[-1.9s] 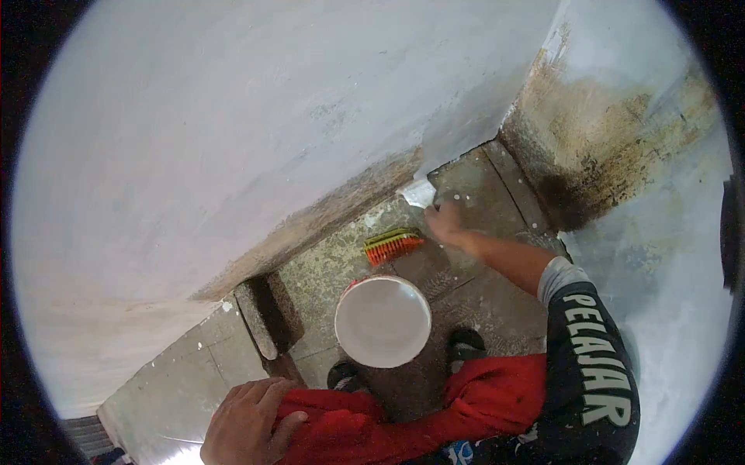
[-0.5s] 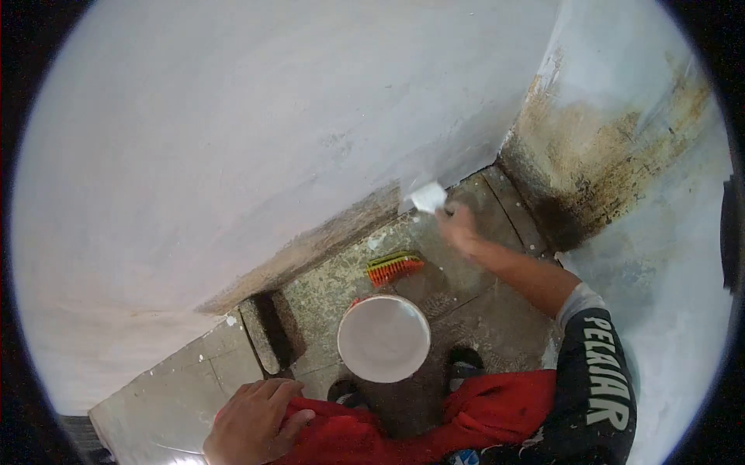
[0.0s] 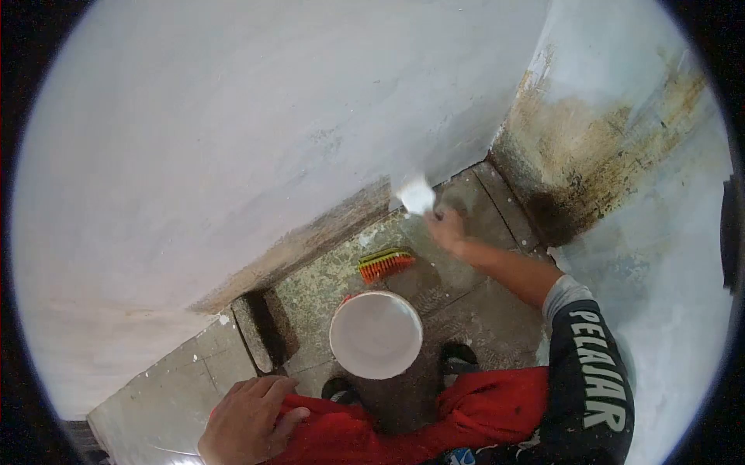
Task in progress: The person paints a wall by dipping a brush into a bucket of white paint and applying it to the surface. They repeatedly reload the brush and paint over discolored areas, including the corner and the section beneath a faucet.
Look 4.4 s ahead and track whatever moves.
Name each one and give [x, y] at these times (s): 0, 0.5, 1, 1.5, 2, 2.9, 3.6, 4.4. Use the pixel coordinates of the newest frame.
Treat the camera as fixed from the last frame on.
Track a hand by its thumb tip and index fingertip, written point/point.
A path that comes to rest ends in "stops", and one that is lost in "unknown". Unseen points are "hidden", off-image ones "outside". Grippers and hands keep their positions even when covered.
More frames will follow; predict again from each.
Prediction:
white paintbrush: [418, 198] [460, 125] [443, 203] [435, 202] [443, 187] [418, 203] [377, 246] [366, 336]
left hand: [310, 414]/[300, 390] [308, 409]/[295, 381] [267, 437]/[256, 418] [260, 433]/[252, 418] [260, 425]/[251, 413] [319, 442]/[311, 429] [314, 444]/[298, 429] [302, 440]/[288, 414]
right hand: [428, 207]/[434, 211] [470, 152]/[472, 167] [450, 213]/[456, 217] [442, 209]/[445, 214] [453, 200]/[455, 207] [442, 215]/[446, 219] [398, 264]/[402, 247] [384, 334]/[383, 330]

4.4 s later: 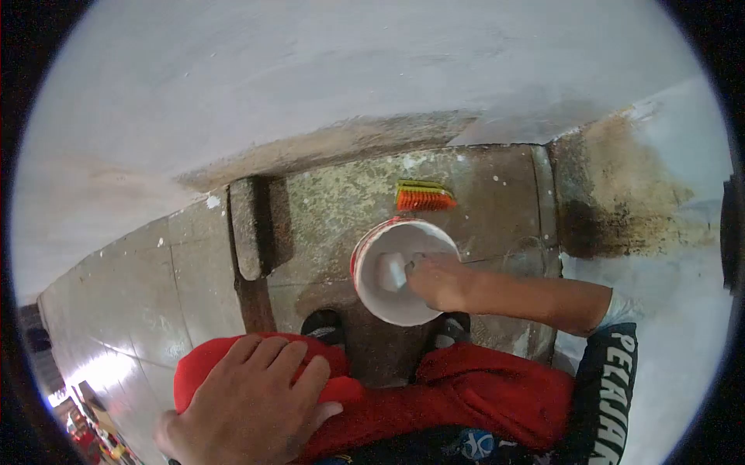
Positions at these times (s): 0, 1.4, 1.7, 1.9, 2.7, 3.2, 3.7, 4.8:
white paintbrush: [397, 271] [410, 261] [410, 261] [410, 261] [410, 261] [410, 261] [391, 263] [434, 263]
orange and green scrub brush: [425, 196] [423, 209] [443, 194] [455, 197] [468, 192] [495, 196] [502, 192] [502, 192]
left hand: [336, 409]/[317, 369] [340, 406]/[316, 355] [338, 402]/[329, 356] [339, 403]/[326, 356] [348, 405]/[328, 353] [339, 399]/[317, 347] [337, 414]/[317, 363] [337, 413]/[319, 360]
right hand: [420, 276]/[419, 270] [442, 197]/[440, 191] [470, 192]/[468, 181] [507, 198]/[507, 180] [435, 186]/[435, 175] [484, 200]/[492, 187] [409, 275]/[400, 261] [475, 262]/[470, 260]

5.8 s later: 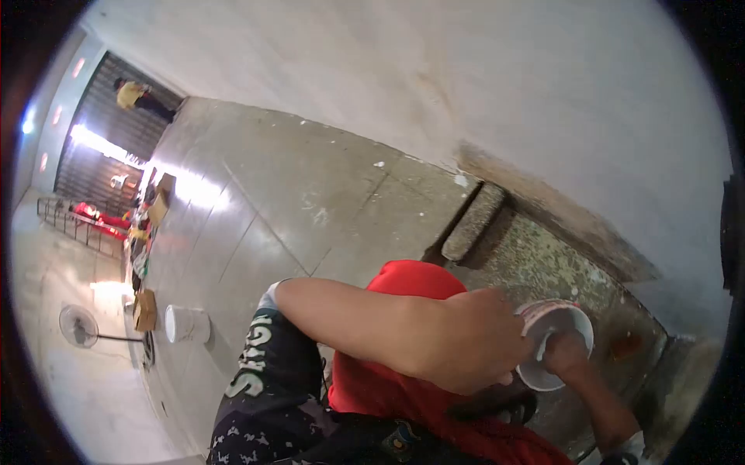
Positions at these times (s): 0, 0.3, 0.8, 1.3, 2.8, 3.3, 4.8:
white paintbrush: [544, 346] [541, 348] [570, 348] [620, 324] [615, 296] [611, 297] [684, 294]
left hand: [498, 377]/[501, 348] [494, 373]/[498, 342] [518, 373]/[525, 340] [532, 377]/[538, 344] [538, 346]/[538, 322] [539, 349]/[539, 324] [543, 337]/[538, 314]
right hand: [547, 351]/[552, 347] [548, 354]/[552, 348] [583, 371]/[590, 359] [614, 349]/[616, 345] [611, 307]/[608, 315] [604, 309]/[603, 315] [671, 318]/[661, 323]

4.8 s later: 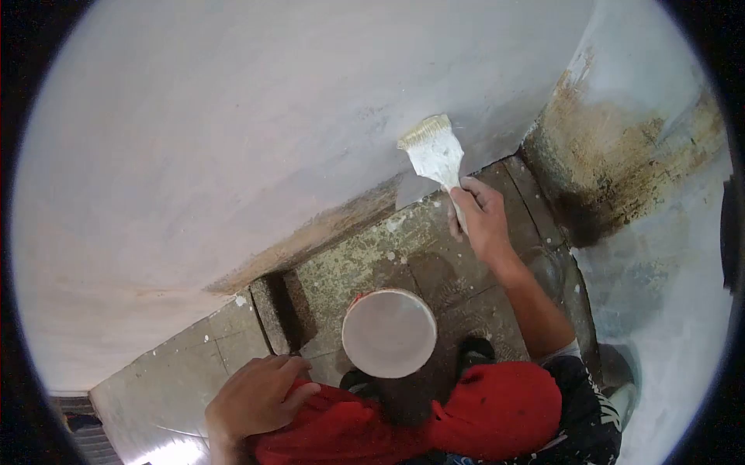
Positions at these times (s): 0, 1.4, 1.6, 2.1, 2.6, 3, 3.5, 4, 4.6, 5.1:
white paintbrush: [438, 157] [427, 209] [436, 134] [416, 207] [415, 105] [420, 234] [421, 216] [420, 186] [435, 119] [429, 175]
right hand: [451, 190]/[448, 206] [438, 218]/[439, 229] [458, 164]/[455, 181] [431, 218]/[429, 224] [441, 158]/[435, 178] [430, 243]/[429, 248] [430, 226]/[429, 232] [436, 210]/[436, 223] [460, 151]/[460, 178] [451, 189]/[445, 198]

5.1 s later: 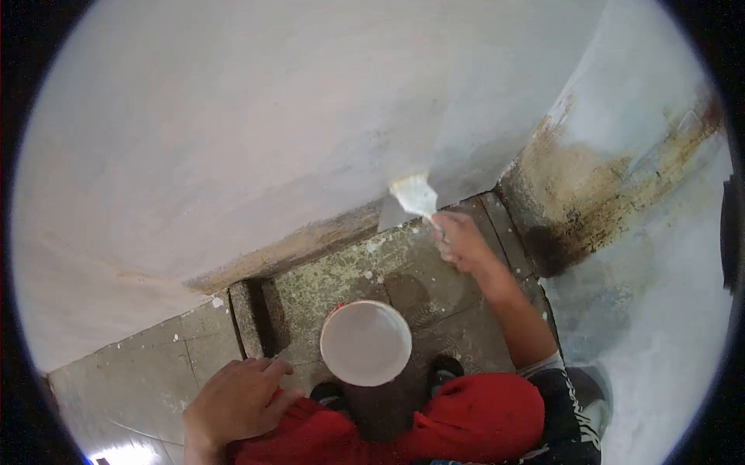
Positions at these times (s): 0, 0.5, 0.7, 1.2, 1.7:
white paintbrush: [417, 198] [493, 53] [447, 150] [516, 68] [469, 173]
right hand: [435, 211]/[429, 219] [513, 107]/[497, 120] [463, 175]/[455, 186] [532, 105]/[516, 113] [491, 178]/[482, 188]

